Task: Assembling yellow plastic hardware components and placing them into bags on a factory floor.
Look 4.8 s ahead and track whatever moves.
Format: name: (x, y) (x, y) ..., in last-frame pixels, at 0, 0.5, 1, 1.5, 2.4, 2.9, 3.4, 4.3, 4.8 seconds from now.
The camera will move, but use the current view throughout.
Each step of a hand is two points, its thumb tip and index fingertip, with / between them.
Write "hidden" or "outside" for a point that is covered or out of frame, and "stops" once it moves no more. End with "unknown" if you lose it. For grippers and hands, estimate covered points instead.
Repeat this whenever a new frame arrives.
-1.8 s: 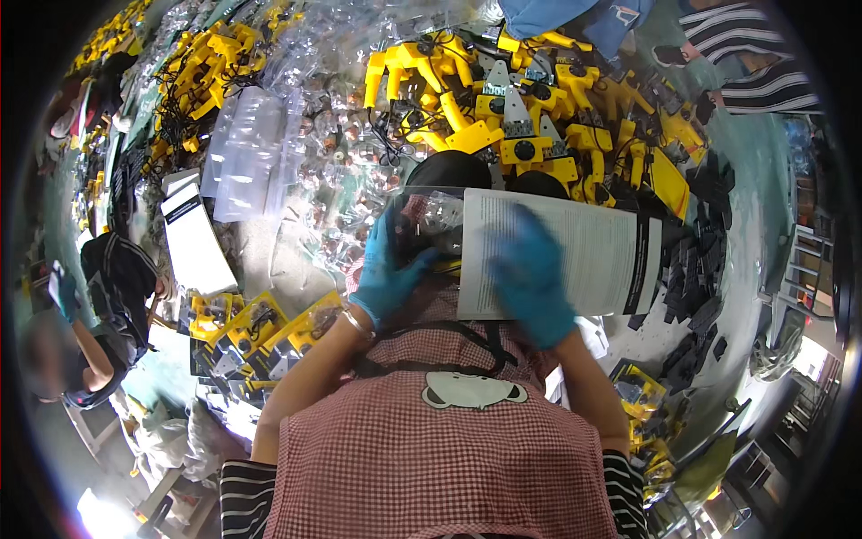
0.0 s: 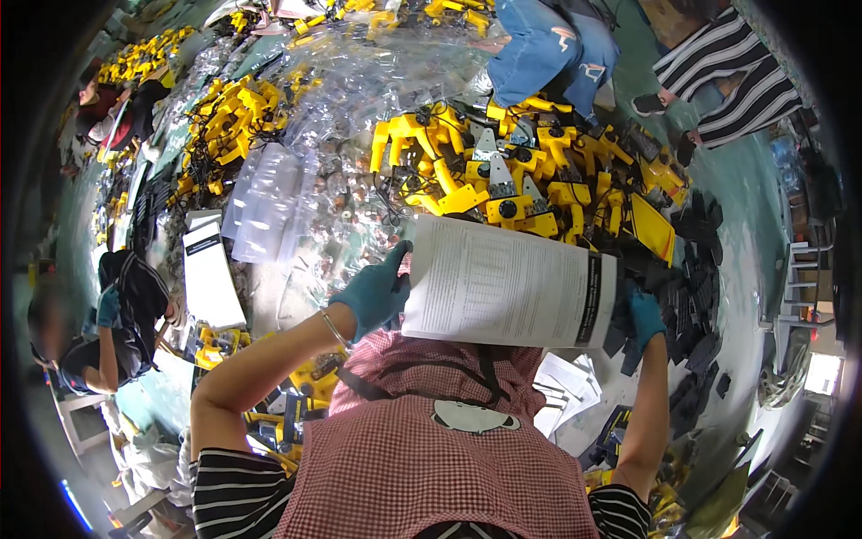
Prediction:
blister pack with printed backing card: (509, 286) (490, 284) (465, 284) (473, 284) (477, 277) (479, 270) (472, 271) (480, 272) (457, 269)
left hand: (402, 289)/(398, 249) (382, 285)/(381, 246) (371, 281)/(374, 247) (369, 245)/(373, 258) (371, 243)/(370, 227) (368, 262)/(371, 220) (362, 298)/(350, 247) (367, 275)/(366, 233) (360, 286)/(355, 243)
right hand: (622, 285)/(622, 284) (592, 285)/(592, 273) (557, 267)/(570, 253) (391, 290)/(383, 257) (379, 275)/(383, 239) (378, 271)/(380, 239) (369, 284)/(367, 252) (596, 308)/(592, 300) (415, 312)/(416, 266)

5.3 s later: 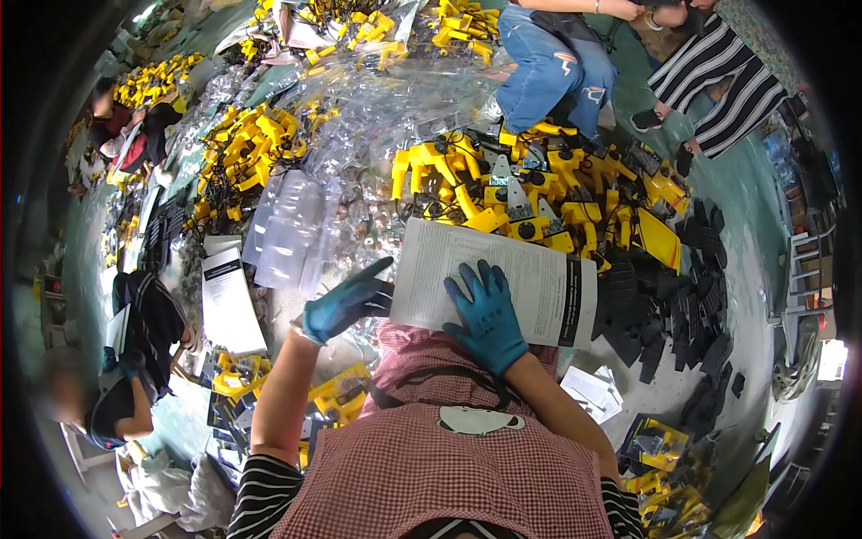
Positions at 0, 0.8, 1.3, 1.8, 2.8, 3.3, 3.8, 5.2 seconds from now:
blister pack with printed backing card: (494, 282) (584, 299) (685, 479) hidden hidden hidden hidden hidden
stack of clear plastic blister shells: (292, 232) (292, 232) (292, 232) (292, 232) (292, 232) (292, 232) (292, 232) (500, 212)
left hand: (378, 292)/(401, 267) (449, 217)/(455, 206) (492, 277)/(503, 269) (457, 278)/(471, 263) (322, 354)/(296, 340) (336, 284)/(308, 272) (339, 283)/(319, 274) (503, 351)/(515, 318)
right hand: (448, 325)/(452, 282) (579, 368)/(591, 350) (652, 471)/(654, 465) (570, 400)/(569, 398) (543, 329)/(550, 314) (600, 408)/(605, 395) (656, 370)/(656, 359) (499, 324)/(540, 276)

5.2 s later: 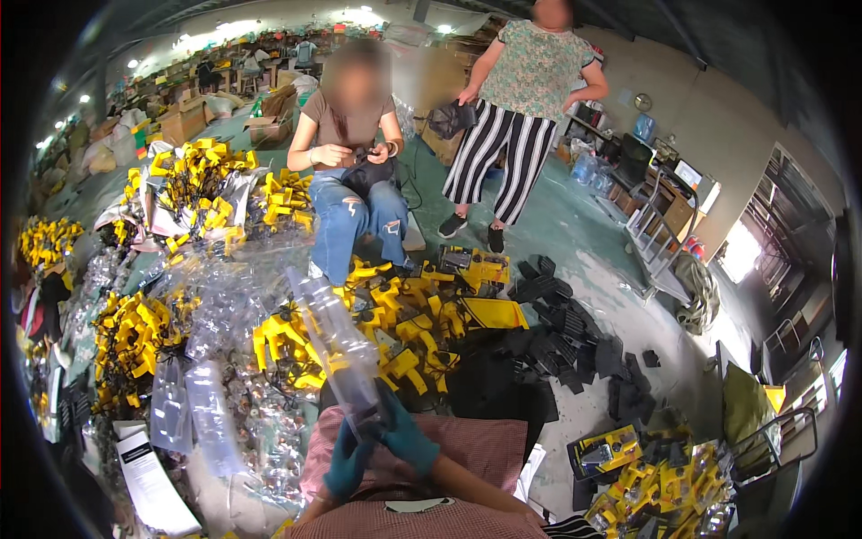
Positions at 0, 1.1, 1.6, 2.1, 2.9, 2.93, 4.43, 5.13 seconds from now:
stack of clear plastic blister shells: (337, 348) (355, 352) (202, 355) (194, 407) (212, 406) stops
clear plastic blister shell: (337, 348) (410, 333) (326, 261) (435, 319) (369, 352) (366, 356) (390, 409) (399, 396)
yellow tool with metal plate and black cord: hidden hidden hidden hidden hidden hidden (548, 344) (399, 419)
left hand: (370, 438)/(369, 413) (334, 407)/(354, 391) (219, 434)/(216, 404) (203, 442)/(204, 429) (277, 388)/(259, 349) (293, 380)/(273, 332) (309, 392)/(312, 380) (358, 444)/(379, 423)
right hand: (362, 423)/(377, 378) (423, 365)/(423, 346) (320, 337)/(345, 301) (427, 335)/(432, 317) (409, 346)/(391, 338) (406, 349)/(388, 342) (569, 334)/(566, 320) (429, 453)/(419, 424)

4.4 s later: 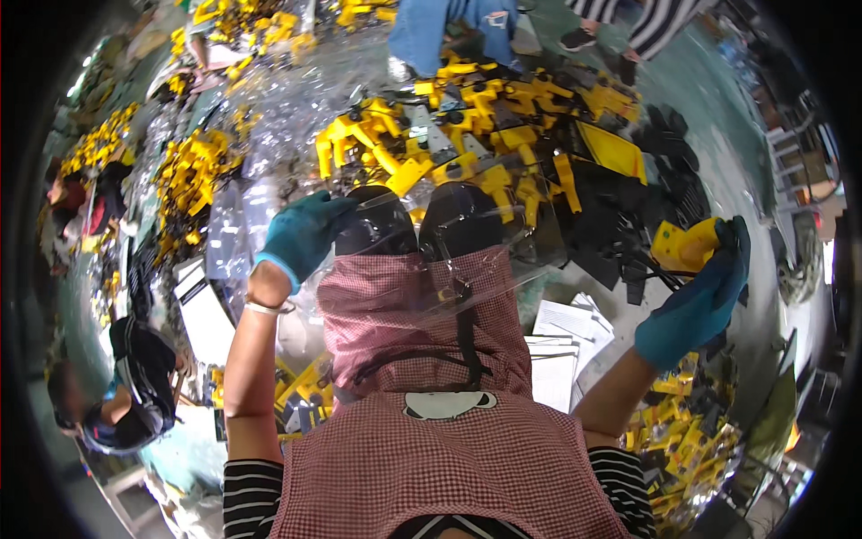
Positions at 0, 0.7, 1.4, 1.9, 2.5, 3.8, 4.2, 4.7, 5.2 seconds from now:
clear plastic blister shell: (444, 256) (457, 246) (409, 241) (409, 241) (409, 241) (443, 259) (495, 277) (471, 269) (502, 255)
yellow tool with metal plate and black cord: (687, 245) (457, 268) (480, 251) (430, 257) (433, 258) (466, 267) (493, 277) (468, 264) (443, 298)
small clear bag of metal parts: hidden hidden hidden hidden hidden hidden (346, 242) (316, 223) (374, 228)
left hand: (345, 218)/(352, 202) (395, 294)/(427, 272) (301, 316)/(309, 305) (401, 312)/(406, 285) (439, 321)/(440, 303) (329, 255)/(331, 248) (364, 241)/(349, 244) (310, 236)/(298, 223) (363, 253)/(348, 188)
right hand: (720, 251)/(722, 225) (485, 319)/(482, 281) (526, 262)/(497, 246) (465, 314)/(454, 270) (424, 283)/(421, 249) (429, 308)/(417, 273) (444, 309)/(430, 294) (426, 305)/(412, 275) (388, 239)/(404, 183)

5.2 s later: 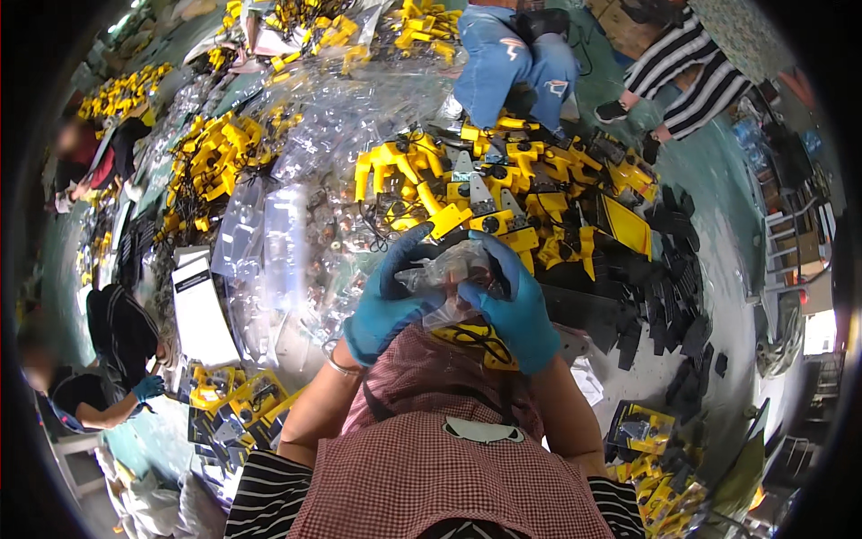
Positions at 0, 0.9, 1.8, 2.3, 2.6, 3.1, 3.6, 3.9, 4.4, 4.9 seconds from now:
clear plastic blister shell: (539, 317) (539, 317) (539, 317) (539, 317) (539, 317) (539, 317) (539, 317) (539, 317) (503, 316) (501, 316)
small clear bag of metal parts: (451, 276) (465, 284) (470, 299) (459, 300) (456, 308) (449, 357) (438, 293) (438, 293) (444, 303) (449, 307)
left hand: (442, 299)/(427, 228) (455, 306)/(448, 261) (464, 330)/(459, 265) (443, 307)/(444, 269) (450, 326)/(454, 284) (440, 371)/(440, 335) (429, 279)/(422, 256) (428, 282)/(423, 267) (426, 297)/(417, 277) (433, 297)/(419, 262)
right hand: (464, 290)/(483, 238) (475, 306)/(483, 249) (480, 307)/(487, 281) (471, 307)/(478, 282) (469, 317)/(481, 283) (455, 366)/(468, 341) (455, 291)/(468, 277) (450, 291)/(459, 273) (473, 325)/(456, 307) (487, 342)/(475, 328)

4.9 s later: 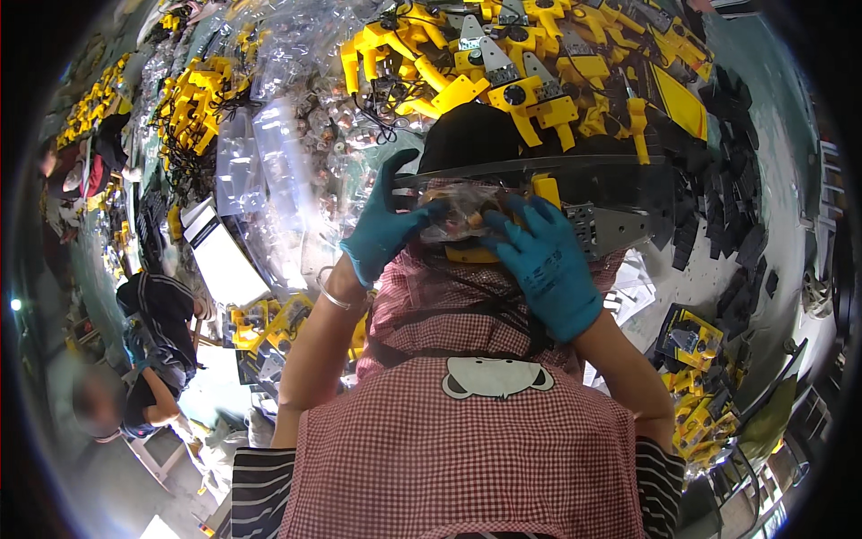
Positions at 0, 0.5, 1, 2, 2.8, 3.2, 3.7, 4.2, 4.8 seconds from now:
clear plastic blister shell: (532, 216) (533, 214) (537, 210) (535, 214) (520, 201) (531, 211) (495, 224) (530, 219) (541, 221)
yellow tool with metal plate and black cord: (544, 209) (544, 209) (544, 209) (544, 209) (524, 197) (496, 214) (464, 222) (532, 218) (501, 262)
small clear bag of metal parts: (461, 212) (471, 204) (461, 200) (443, 202) hidden hidden hidden hidden hidden
black foam pad: hidden hidden hidden hidden hidden hidden (618, 192) (636, 253) (515, 224)
left hand: (438, 203)/(417, 158) (450, 193)/(425, 146) (455, 263)/(464, 211) (430, 187)/(422, 157) (433, 204)/(447, 157) (400, 220)/(390, 165) (373, 238)/(369, 188) (432, 204)/(454, 155) (433, 224)/(448, 182)
right hand: (513, 256)/(496, 238) (490, 260)/(480, 240) (499, 247)/(484, 219) (484, 233)/(458, 192) (455, 250)/(457, 209) (662, 256)/(674, 237) (616, 205)/(618, 213) (609, 294)/(596, 282) (651, 299)/(641, 282)

